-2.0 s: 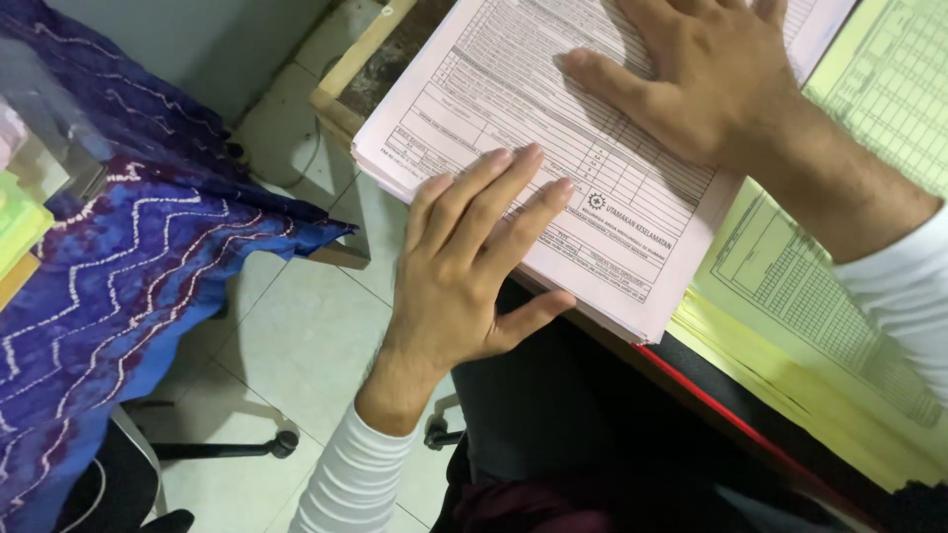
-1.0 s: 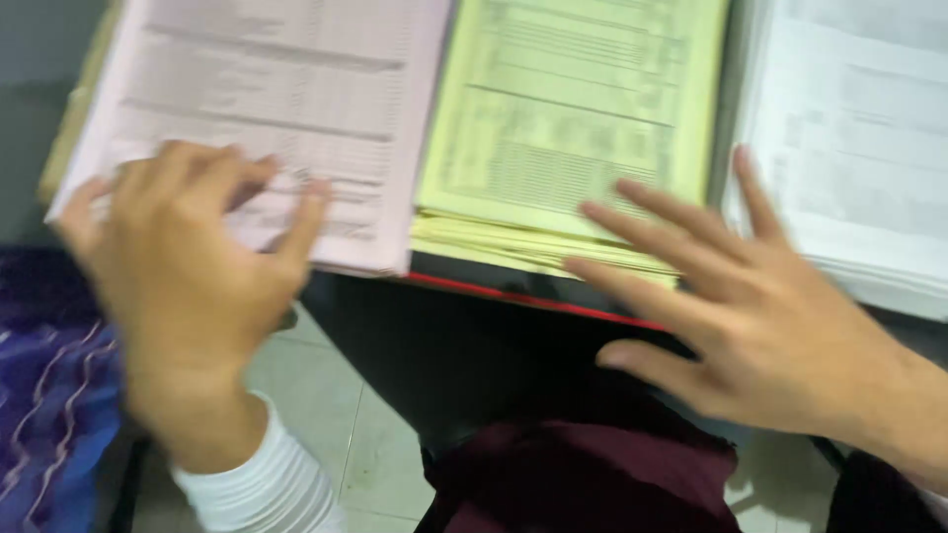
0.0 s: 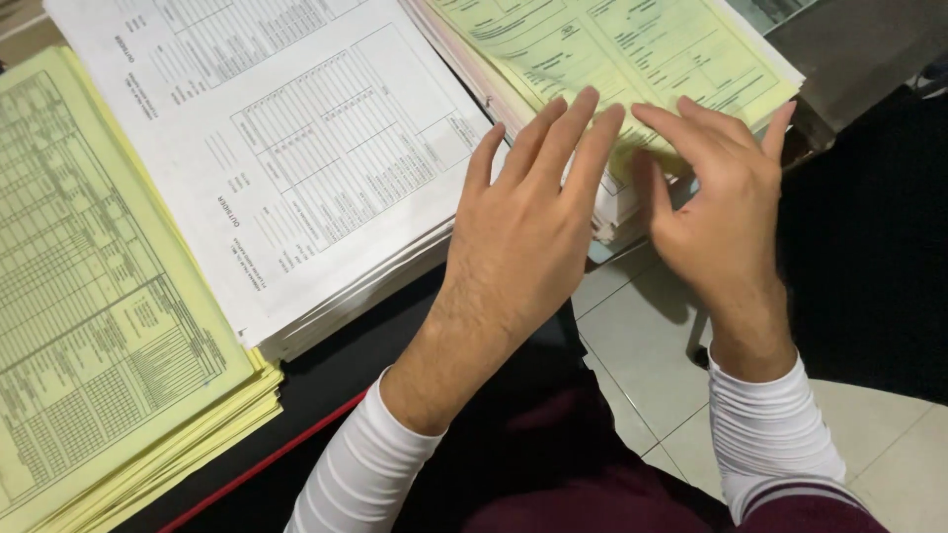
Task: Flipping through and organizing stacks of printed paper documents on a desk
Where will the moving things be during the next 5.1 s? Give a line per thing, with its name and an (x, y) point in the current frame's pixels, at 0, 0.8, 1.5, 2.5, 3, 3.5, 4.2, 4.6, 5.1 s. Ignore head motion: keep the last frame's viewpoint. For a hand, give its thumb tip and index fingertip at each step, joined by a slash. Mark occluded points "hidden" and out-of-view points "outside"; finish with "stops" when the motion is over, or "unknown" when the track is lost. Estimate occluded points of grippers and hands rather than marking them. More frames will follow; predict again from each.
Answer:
yellow four-panel form sheet: (607, 44) (457, 113) (70, 310) outside (43, 271) outside (31, 262) (44, 257) (44, 257)
left hand: (560, 185)/(610, 110) (398, 258)/(420, 289) outside (111, 480)/(84, 454) (123, 477)/(90, 447) (115, 478)/(90, 442) (119, 442)/(87, 455) (138, 389)/outside (102, 398)/(8, 340)
right hand: (640, 155)/(632, 112) (634, 205)/(648, 190) (311, 328)/(254, 354) (144, 424)/(60, 408) (46, 339)/outside unknown

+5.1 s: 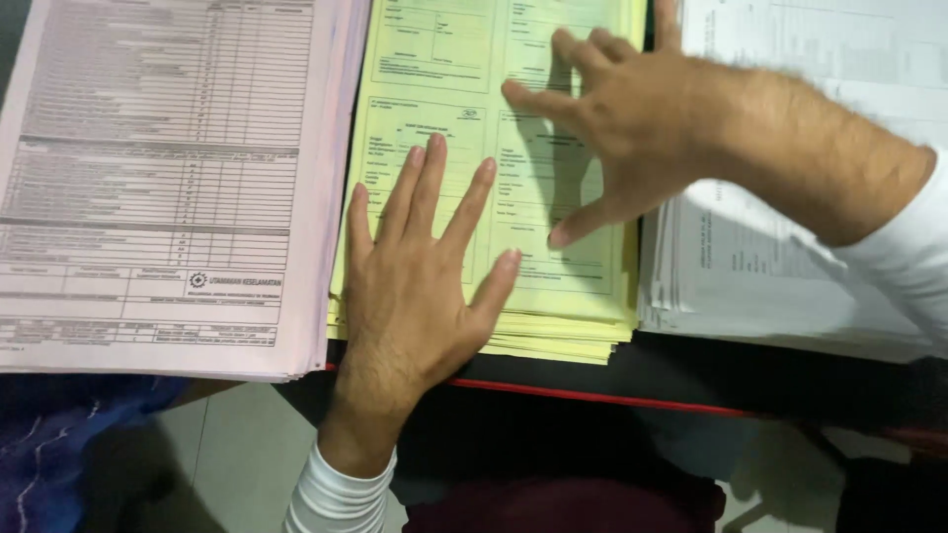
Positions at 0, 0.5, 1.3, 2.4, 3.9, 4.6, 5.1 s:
white sheet with printed table: hidden outside outside (144, 277) (228, 91) (283, 86) (333, 90)
right hand: (553, 253)/(501, 83) (825, 493)/(804, 373) outside (385, 423)/(419, 398) (308, 314)/(300, 240) (238, 306)/(249, 245) (242, 263)/(268, 192)

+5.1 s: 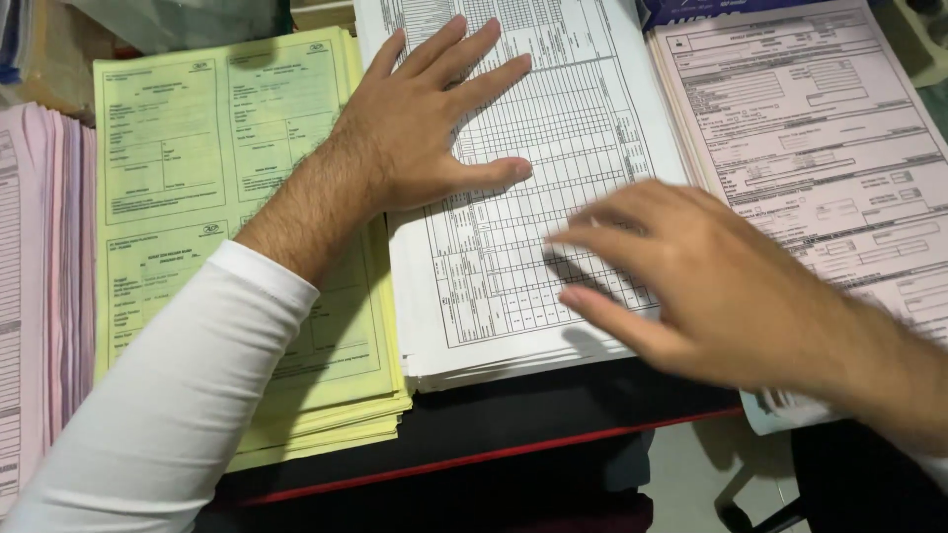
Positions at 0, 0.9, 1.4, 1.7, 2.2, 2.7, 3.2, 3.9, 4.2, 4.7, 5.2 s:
pink form sheet: (822, 170) (822, 170) (822, 170) (822, 170) (812, 183) (883, 166) (882, 168) (670, 171) (448, 220) (350, 223) (350, 257)
left hand: (525, 171)/(527, 56) (506, 125)/(511, 41) (535, 154)/(518, 54) unknown
right hand: (567, 303)/(551, 238) (531, 297)/(510, 169) (612, 468)/(608, 316) (753, 483)/(766, 391) outside outside outside (847, 331)/(851, 339) (667, 350)/(666, 372) (502, 383)/(486, 400) (488, 392)/(454, 410)

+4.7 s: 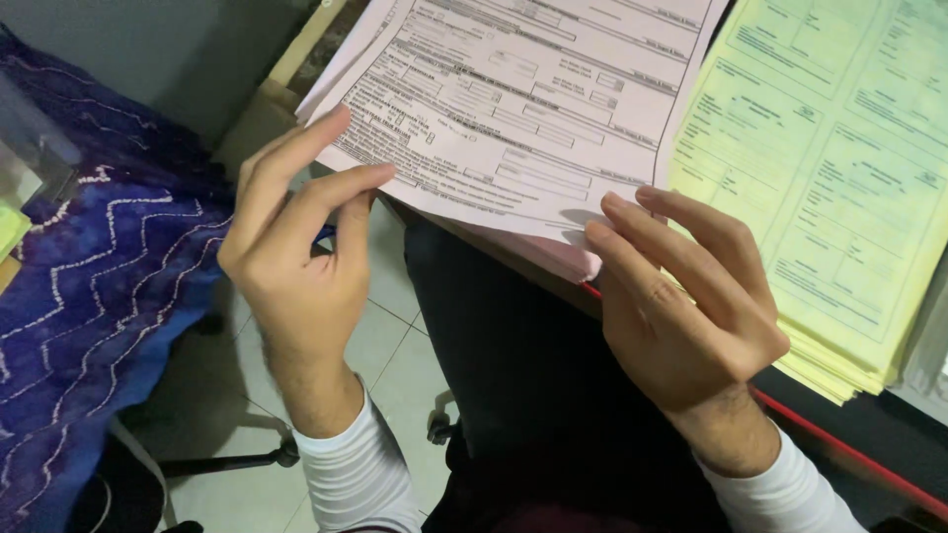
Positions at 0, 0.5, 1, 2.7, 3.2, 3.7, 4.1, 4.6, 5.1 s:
pink form sheet: (541, 59) (507, 100) (505, 112) (494, 119) stops
left hand: (357, 162)/(386, 167) (352, 204)/(372, 184) (482, 274)/(478, 202) (471, 285)/(466, 232) (575, 194)/(463, 32) (536, 160)/(455, 49) (537, 170)/(478, 76) (528, 171)/(561, 132) unknown
right hand: (611, 230)/(588, 233) (562, 260)/(536, 241) (578, 363)/(562, 268) (452, 148)/(421, 57) unknown

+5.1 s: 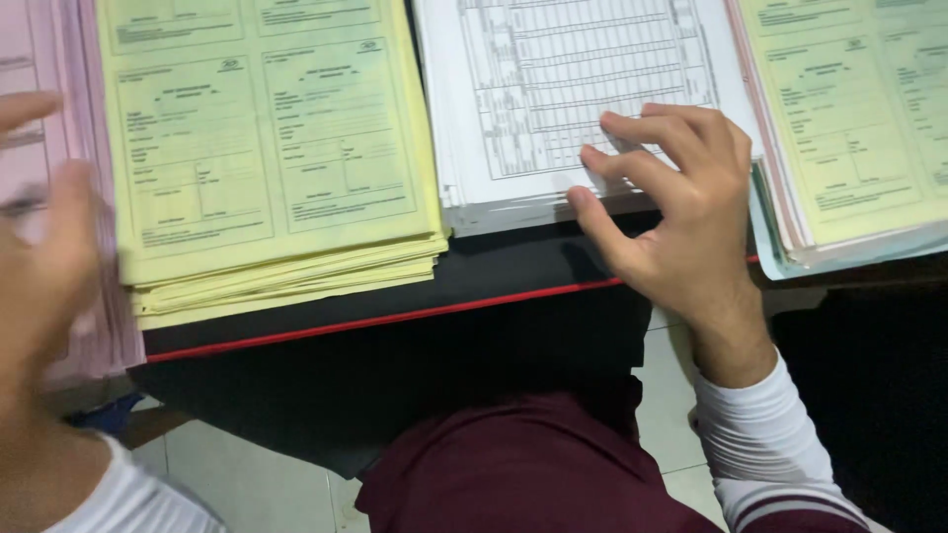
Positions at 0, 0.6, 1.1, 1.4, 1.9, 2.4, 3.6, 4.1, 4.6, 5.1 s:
yellow four-panel form sheet: (867, 52) (867, 52) (910, 101) (912, 94) (796, 72) (456, 97) (220, 47) (249, 46) (268, 50) (277, 45)
right hand: (573, 186)/(592, 168) (696, 205)/(717, 155) (853, 195)/(888, 152) outside (756, 230)/(735, 227) (638, 241)/(608, 249) (375, 220)/(310, 182) (265, 175)/(211, 91) (265, 140)/outside (258, 138)/outside

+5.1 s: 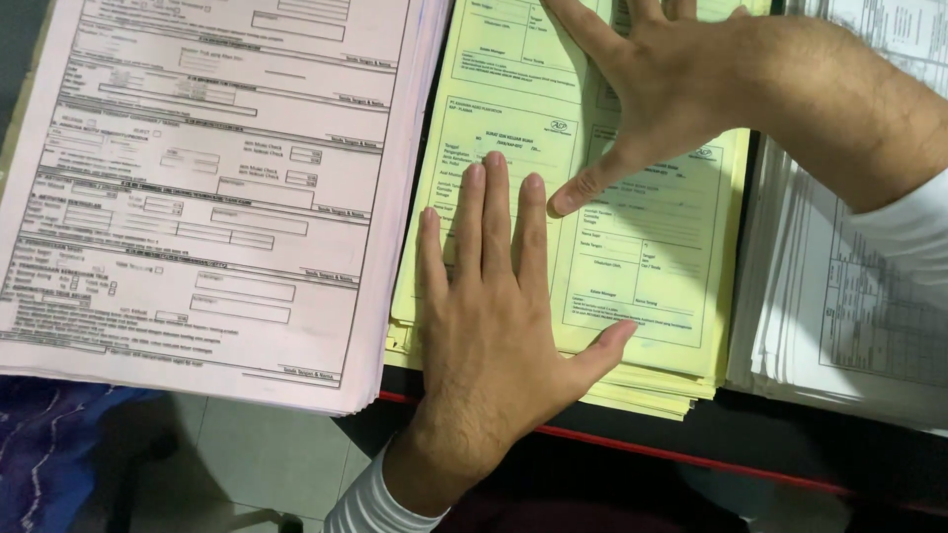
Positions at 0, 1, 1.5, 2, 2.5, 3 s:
left hand: (636, 320)/(529, 173) (644, 334)/(539, 175) (595, 290)/(596, 207) (617, 299)/(608, 213) outside outside
right hand: (561, 217)/outside (611, 219)/(586, 3) (720, 473)/(676, 337) outside outside outside

